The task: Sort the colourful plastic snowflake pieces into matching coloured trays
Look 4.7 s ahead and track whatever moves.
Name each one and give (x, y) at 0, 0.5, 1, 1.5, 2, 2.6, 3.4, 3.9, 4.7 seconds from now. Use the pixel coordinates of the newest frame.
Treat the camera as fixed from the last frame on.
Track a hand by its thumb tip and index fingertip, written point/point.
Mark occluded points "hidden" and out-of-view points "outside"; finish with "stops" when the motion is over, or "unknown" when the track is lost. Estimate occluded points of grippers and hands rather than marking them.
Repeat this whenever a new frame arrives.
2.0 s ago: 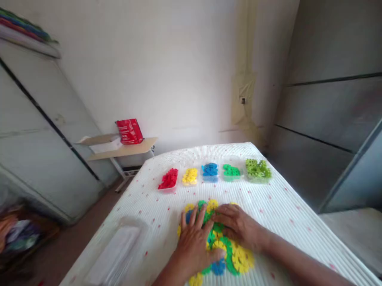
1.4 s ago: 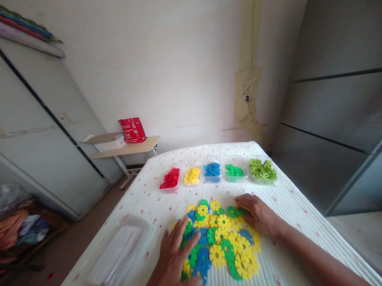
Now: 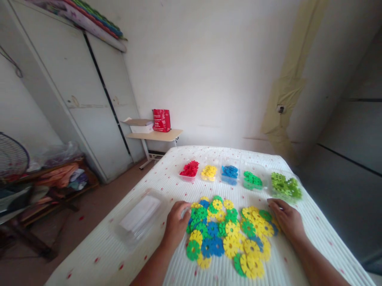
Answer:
bunch of yellow snowflake pieces: (195, 207) (196, 206) (197, 207) (198, 209) (198, 205) (198, 199) (203, 205) (201, 201) (200, 191)
left hand: (188, 210)/(191, 206) (194, 207)/(195, 207) (192, 209)/(193, 208) (196, 214)/(198, 209) (195, 207)/(199, 203) (195, 198)/(199, 191) (201, 205)/(203, 201) (199, 201)/(199, 198) (199, 188)/(196, 187)

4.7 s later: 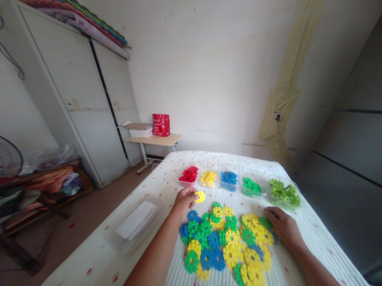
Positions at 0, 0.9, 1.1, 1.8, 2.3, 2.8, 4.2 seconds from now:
bunch of blue snowflake pieces: hidden hidden hidden (273, 237) (272, 241) (271, 245) (257, 250)
green snowflake piece: (265, 223) (265, 223) (265, 223) (280, 232) hidden hidden (299, 233)
left hand: (199, 194)/(196, 192) (188, 205)/(189, 203) (189, 204)/(190, 203) stops
right hand: (267, 212)/(265, 212) (266, 212)/(263, 213) (267, 213)/(264, 212) (286, 231)/(278, 230) (279, 243)/(272, 245) (284, 255)/(273, 256) (270, 262)/(249, 246)

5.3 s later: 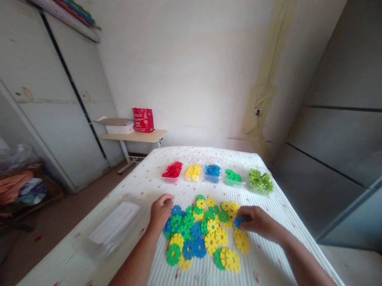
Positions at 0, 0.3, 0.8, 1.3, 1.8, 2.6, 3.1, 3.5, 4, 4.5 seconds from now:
bunch of blue snowflake pieces: (240, 222) (242, 220) (256, 232) (250, 235) (238, 228) (235, 215) (237, 214) (235, 214) (233, 207) (212, 171)
right hand: (245, 224)/(237, 223) (243, 220)/(234, 214) (259, 228)/(244, 220) (251, 232)/(234, 223) (239, 221)/(225, 213) (240, 221)/(228, 209) (244, 219)/(236, 211) (239, 216)/(233, 213) (236, 209)/(234, 207) (218, 169)/(219, 167)

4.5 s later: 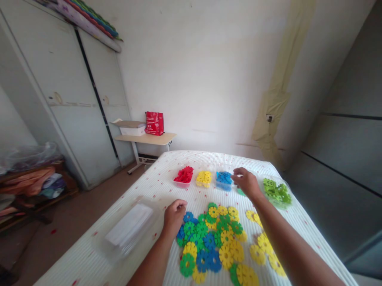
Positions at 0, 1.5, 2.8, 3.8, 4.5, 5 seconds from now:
bunch of blue snowflake pieces: (213, 260) (213, 250) (217, 265) (226, 215) hidden hidden
left hand: (186, 206)/(187, 205) (180, 212)/(190, 208) (187, 215)/(194, 210) (184, 215)/(194, 210) (182, 216)/(192, 211) (178, 217)/(191, 210)
right hand: (232, 177)/(233, 174) (216, 241)/(210, 234) (221, 267)/(212, 260) (227, 215)/(231, 212) (223, 202)/(221, 205) (202, 242)/(193, 240)

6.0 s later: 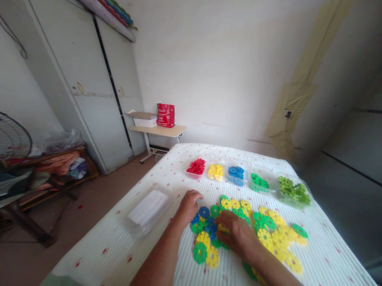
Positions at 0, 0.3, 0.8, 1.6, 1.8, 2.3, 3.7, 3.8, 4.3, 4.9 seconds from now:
bunch of blue snowflake pieces: (211, 229) (212, 235) (210, 222) (209, 212) (204, 210) (206, 209) (237, 173) (236, 171) hidden hidden
green snowflake piece: hidden hidden (195, 200) (193, 198) (193, 199) (193, 197) (194, 193) (196, 196) stops
left hand: (192, 205)/(203, 199) (191, 204)/(203, 199) (189, 203)/(200, 197) (190, 200)/(197, 192) (191, 201)/(197, 193) (189, 200)/(196, 190) (193, 192)/(194, 183) (191, 191)/(194, 184) (186, 189)/(190, 183) (187, 188)/(190, 184)
right hand: (221, 233)/(216, 231) (219, 236)/(216, 234) (218, 228)/(206, 220) (216, 216)/(210, 213) (210, 214)/(202, 204) (212, 210)/(209, 207) (237, 177)/(236, 176) (241, 170)/(241, 167) (206, 204)/(204, 207) (200, 215)/(199, 212)

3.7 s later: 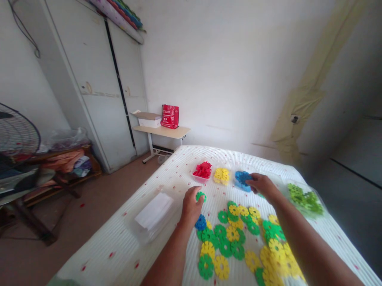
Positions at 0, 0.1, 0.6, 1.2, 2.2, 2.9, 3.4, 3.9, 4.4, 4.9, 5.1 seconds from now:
pile of mixed plastic snowflake pieces: (244, 242) (244, 242) (244, 242) (244, 242) (244, 242) (240, 241) (248, 240) (240, 238) (238, 234) (238, 239) (236, 238)
left hand: (200, 196)/(202, 188) (199, 195)/(201, 188) (193, 193)/(197, 187) (194, 193)/(197, 188) (212, 205)/(212, 196) (221, 273)/(223, 227) (228, 228)/(230, 208) (220, 212)/(218, 202) (226, 216)/(228, 212) (229, 207)/(234, 198) (224, 208)/(233, 204)
right hand: (246, 183)/(244, 182) (250, 176)/(249, 173) (214, 210)/(212, 213) (208, 222)/(207, 218) (298, 224)/(295, 221) (262, 226)/(258, 214) (269, 216)/(259, 206) outside/(268, 248) (247, 256)/(242, 221) (250, 215)/(244, 205) (247, 219)/(242, 213)

